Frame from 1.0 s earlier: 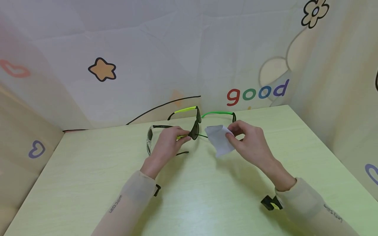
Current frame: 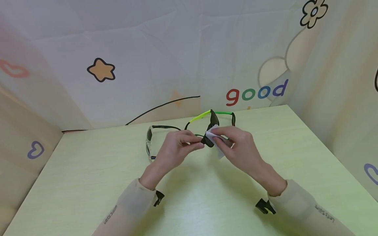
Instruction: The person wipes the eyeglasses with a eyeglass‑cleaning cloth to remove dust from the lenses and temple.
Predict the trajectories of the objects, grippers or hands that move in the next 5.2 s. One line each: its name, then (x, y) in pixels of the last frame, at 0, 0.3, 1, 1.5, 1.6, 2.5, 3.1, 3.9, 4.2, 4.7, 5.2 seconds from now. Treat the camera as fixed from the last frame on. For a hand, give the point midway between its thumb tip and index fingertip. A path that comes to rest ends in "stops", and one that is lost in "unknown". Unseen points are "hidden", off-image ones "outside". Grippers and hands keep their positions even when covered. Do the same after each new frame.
black sunglasses with neon yellow arms: (211, 128) (207, 125) (208, 127) (209, 132) (209, 132) (208, 129) (208, 134) (206, 128) (203, 129) (202, 130) (213, 140)
white eyeglass-cleaning cloth: (215, 138) (211, 136) (213, 138) (218, 137) (217, 138) (213, 139) (216, 140) (207, 143) (211, 142) (222, 140) (228, 138)
left hand: (204, 143) (202, 141) (202, 144) (203, 150) (202, 150) (200, 150) (199, 154) (199, 149) (195, 148) (190, 151) (198, 160)
right hand: (211, 136) (207, 141) (210, 138) (214, 136) (213, 138) (209, 141) (212, 140) (205, 149) (208, 148) (224, 132) (223, 129)

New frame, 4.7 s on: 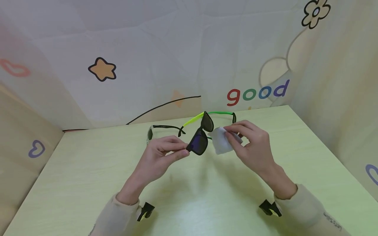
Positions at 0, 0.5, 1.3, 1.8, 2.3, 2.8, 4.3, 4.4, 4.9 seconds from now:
black sunglasses with neon yellow arms: (203, 130) (214, 140) (214, 140) (218, 142) (215, 139) (214, 138) (215, 139) (216, 140) (218, 144)
white eyeglass-cleaning cloth: (223, 140) (228, 139) (227, 140) (233, 137) (229, 138) (227, 136) stops
left hand: (191, 151) (198, 160) (200, 162) (201, 166) (200, 162) (199, 162) (200, 164) (201, 164) (203, 166)
right hand: (225, 132) (224, 130) (219, 133) (228, 128) (221, 135) (220, 134) (219, 136) (219, 137) (216, 138)

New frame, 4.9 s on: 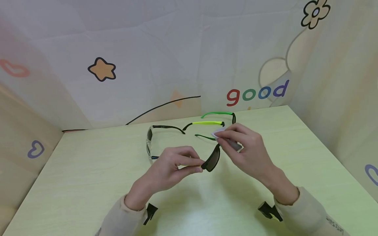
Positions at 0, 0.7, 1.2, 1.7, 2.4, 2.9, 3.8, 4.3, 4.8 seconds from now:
black sunglasses with neon yellow arms: (218, 144) (216, 148) (214, 151) (215, 152) (213, 149) (212, 148) (211, 143) (216, 145) (216, 148)
white eyeglass-cleaning cloth: (225, 138) (223, 146) (222, 152) (223, 157) (221, 156) (218, 155) (215, 155) (210, 149) (207, 150)
left hand: (203, 166) (199, 164) (197, 162) (197, 162) (192, 144) (192, 146) (193, 148) (197, 151) (198, 152)
right hand: (216, 138) (222, 142) (220, 148) (220, 150) (220, 148) (218, 148) (216, 148) (212, 144) (208, 150)

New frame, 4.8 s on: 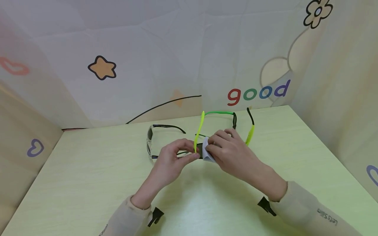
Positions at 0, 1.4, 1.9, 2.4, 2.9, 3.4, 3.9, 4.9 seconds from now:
black sunglasses with neon yellow arms: (217, 147) (219, 140) (219, 141) (219, 140) (219, 140) (216, 139) (214, 138) (210, 142)
white eyeglass-cleaning cloth: (208, 150) (206, 148) (203, 147) (204, 147) (204, 148) (203, 146) (203, 148) (218, 137)
left hand: (199, 152) (197, 148) (197, 149) (197, 149) (197, 149) (197, 149) (197, 148) (192, 149)
right hand: (208, 150) (207, 152) (204, 151) (203, 153) (203, 152) (203, 151) (204, 152) (218, 139)

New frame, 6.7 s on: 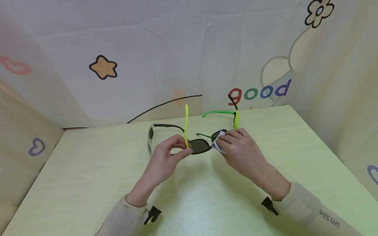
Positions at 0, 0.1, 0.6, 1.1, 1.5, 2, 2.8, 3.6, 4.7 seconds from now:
black sunglasses with neon yellow arms: (211, 144) (211, 144) (211, 144) (211, 144) (211, 144) (210, 145) (211, 145) (210, 144) (199, 139)
white eyeglass-cleaning cloth: (219, 142) (219, 142) (218, 138) (219, 143) (218, 144) (218, 142) (217, 142) (217, 146) (208, 147)
left hand: (192, 148) (192, 148) (193, 149) (193, 148) (191, 147) (191, 147) (192, 146) (193, 139) (197, 135)
right hand: (218, 144) (218, 143) (216, 140) (220, 144) (220, 146) (218, 144) (218, 144) (217, 144) (204, 146)

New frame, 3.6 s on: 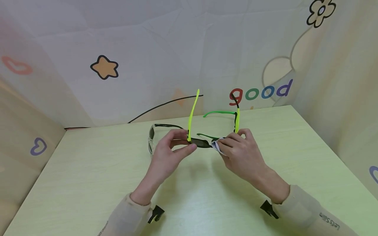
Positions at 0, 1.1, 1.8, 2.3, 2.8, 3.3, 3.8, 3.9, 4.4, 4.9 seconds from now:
black sunglasses with neon yellow arms: (211, 144) (200, 139) (195, 141) (193, 143) (190, 142) (188, 142) stops
white eyeglass-cleaning cloth: (218, 146) (209, 147) (207, 149) (214, 146) (209, 162) (206, 161) (208, 165) (208, 165) (205, 169) (202, 169)
left hand: (194, 139) (198, 135) (195, 133) (193, 133) (191, 131) (188, 131) (189, 131) (190, 131) (191, 132) (192, 134)
right hand: (218, 144) (205, 146) (204, 149) (208, 145) (205, 161) (209, 161) (208, 164) (208, 164) (203, 165) (202, 167)

